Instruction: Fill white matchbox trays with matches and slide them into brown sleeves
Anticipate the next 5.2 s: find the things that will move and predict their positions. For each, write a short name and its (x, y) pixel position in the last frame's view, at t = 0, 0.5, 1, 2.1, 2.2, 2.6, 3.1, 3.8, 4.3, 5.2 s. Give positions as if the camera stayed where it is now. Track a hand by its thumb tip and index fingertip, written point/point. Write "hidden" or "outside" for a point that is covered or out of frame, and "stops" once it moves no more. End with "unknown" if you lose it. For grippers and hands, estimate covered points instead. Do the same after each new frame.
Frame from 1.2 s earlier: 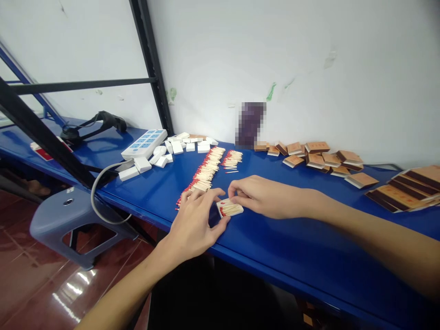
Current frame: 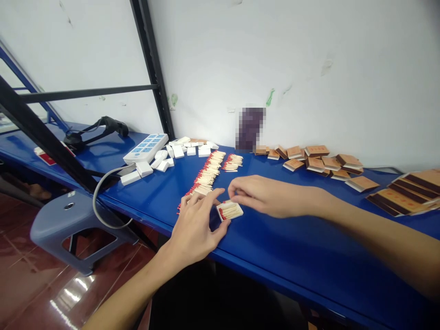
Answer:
red-tipped match: hidden hidden hidden hidden hidden (230, 174) (228, 206) hidden hidden hidden
red-tipped match: hidden hidden hidden hidden hidden hidden hidden (228, 170) (228, 170) (230, 179)
left hand: (226, 219)/(226, 193) (230, 222)/(233, 208) (231, 223)/(233, 208) (230, 223)/(232, 217) (230, 223)/(232, 218) (229, 222)/(233, 208) (226, 221)/(230, 205) (229, 221)/(232, 214) stops
right hand: (232, 198)/(236, 203) (236, 174)/(232, 173) (234, 174)/(236, 178) (241, 176)/(239, 174) (238, 173)/(238, 171) (237, 174)/(238, 178) (236, 209)/(240, 214) (234, 171)/(232, 173) (233, 170)/(232, 175) (232, 177)/(233, 181)

